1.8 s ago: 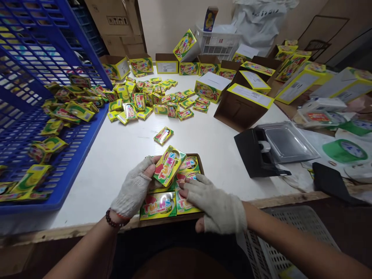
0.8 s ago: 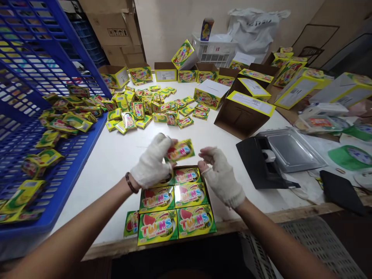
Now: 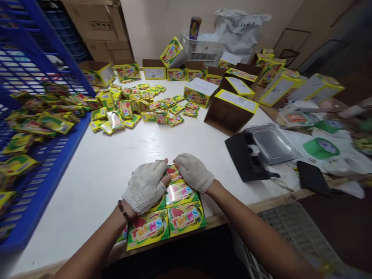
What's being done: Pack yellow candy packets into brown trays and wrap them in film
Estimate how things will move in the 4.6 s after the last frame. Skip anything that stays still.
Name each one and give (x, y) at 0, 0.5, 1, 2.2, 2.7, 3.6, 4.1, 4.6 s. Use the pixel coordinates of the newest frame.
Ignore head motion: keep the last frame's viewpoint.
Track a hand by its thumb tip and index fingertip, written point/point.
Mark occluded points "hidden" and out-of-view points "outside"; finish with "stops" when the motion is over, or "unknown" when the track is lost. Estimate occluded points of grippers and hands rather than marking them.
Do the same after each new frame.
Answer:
clear plastic film cover: (271, 143) (271, 143) (274, 141) hidden (164, 200) stops
left hand: (168, 175)/(168, 164) (172, 178)/(172, 164) (170, 185)/(170, 166) (138, 148)/(84, 66) (138, 164)/(139, 167) (197, 195)/(196, 172) (198, 199)/(194, 171) (197, 199)/(193, 171)
right hand: (176, 164)/(172, 166) (177, 163)/(173, 158) (267, 152)/(268, 152) unknown

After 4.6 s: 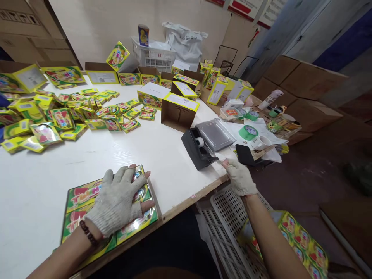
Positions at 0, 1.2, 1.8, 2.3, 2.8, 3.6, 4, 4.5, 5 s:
yellow and brown candy tray: (109, 213) (109, 213) (109, 208) (133, 163) (135, 163) (132, 165) (134, 165) (137, 167) (133, 169)
yellow candy packet: (78, 219) (78, 219) (83, 216) hidden hidden (118, 173) (120, 173) (133, 152) (127, 154)
yellow candy packet: hidden hidden (127, 178) (138, 146) (140, 145) (138, 147) (139, 147) (155, 171) (156, 169)
clear plastic film cover: (109, 212) (109, 212) (108, 206) (133, 162) (134, 161) (132, 163) (134, 163) (137, 165) (133, 167)
left hand: (151, 199)/(147, 174) (144, 189)/(148, 173) (110, 255)/(128, 239) (143, 189)/(156, 176) (136, 193)/(139, 197) (143, 199)/(147, 188) (145, 186)/(145, 189) (116, 198)/(122, 187) (118, 206)/(125, 200)
right hand: (220, 163)/(221, 167) (148, 191)/(155, 190) (189, 172)/(191, 174) (214, 155)/(217, 160) (213, 167)/(215, 171) (147, 188)/(151, 195) (156, 180)/(156, 190) (157, 160)/(158, 150) (209, 162)/(206, 155)

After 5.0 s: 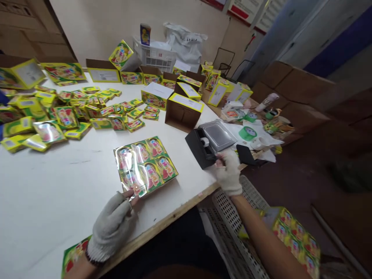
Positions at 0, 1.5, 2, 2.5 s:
yellow and brown candy tray: (145, 167) (150, 161) (151, 160) (144, 165)
yellow candy packet: (166, 168) (170, 157) (171, 156) hidden
clear plastic film cover: (145, 166) (150, 159) (151, 159) (144, 163)
left hand: (132, 204)/(138, 197) (150, 187)/(152, 189) (161, 182)/(156, 185) (117, 180)/(118, 186)
right hand: (217, 161)/(214, 154) (166, 182)/(170, 190) (160, 186)/(160, 192) (183, 151)/(182, 151)

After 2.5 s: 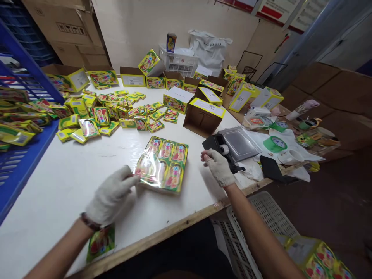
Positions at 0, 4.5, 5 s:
heap of yellow candy packets: (106, 118) (106, 137) (98, 153)
right hand: (202, 155)/(200, 155) (128, 127)/(128, 123) (191, 114)/(192, 99)

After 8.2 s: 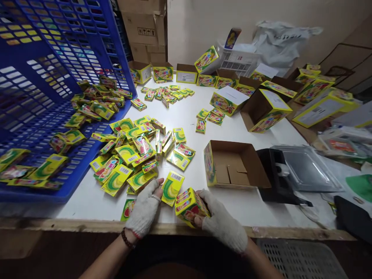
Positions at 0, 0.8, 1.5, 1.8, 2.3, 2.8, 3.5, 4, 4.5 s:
yellow and brown candy tray: (235, 164) (235, 164) (233, 164) (224, 185) (222, 192) (224, 193) (221, 197) (209, 197) (209, 197)
stack of yellow candy packets: (190, 208) (187, 210) (240, 166) (211, 197) (214, 205) (210, 198) (207, 212) (207, 212) (192, 213)
left hand: (165, 187)/(165, 180) (143, 182)/(149, 176) (208, 191)/(200, 169) (204, 205)/(202, 173) (197, 213)/(197, 180) (208, 234)/(208, 210) (200, 225)/(205, 221) (193, 231)/(196, 229) (178, 221)/(185, 210)
right hand: (194, 218)/(193, 199) (200, 221)/(185, 195) (240, 177)/(232, 154) (207, 194)/(207, 195) (219, 192)/(217, 186) (219, 173)/(215, 171) (219, 181)/(215, 178) (201, 177)/(199, 175) (206, 211)/(203, 211)

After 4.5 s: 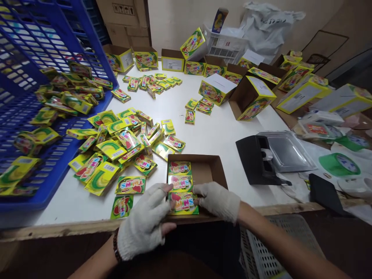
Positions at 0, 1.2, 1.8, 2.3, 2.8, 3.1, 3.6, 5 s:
yellow and brown candy tray: (196, 186) (196, 186) (196, 186) (195, 187) (194, 188) (190, 190) stops
yellow candy packet: (131, 185) (161, 171) (180, 168) stops
small stack of yellow candy packets: hidden hidden (146, 164) (146, 164) (146, 164) (148, 166) (147, 186) (202, 178)
left hand: (169, 213)/(175, 202) (154, 167)/(148, 162) (201, 219)/(185, 204) (163, 188)/(162, 170) (127, 208)/(132, 194) (139, 178)/(145, 174) (146, 190)/(142, 178) (122, 208)/(126, 205)
right hand: (197, 200)/(195, 200) (177, 186)/(179, 167) (187, 165)/(183, 163) unknown

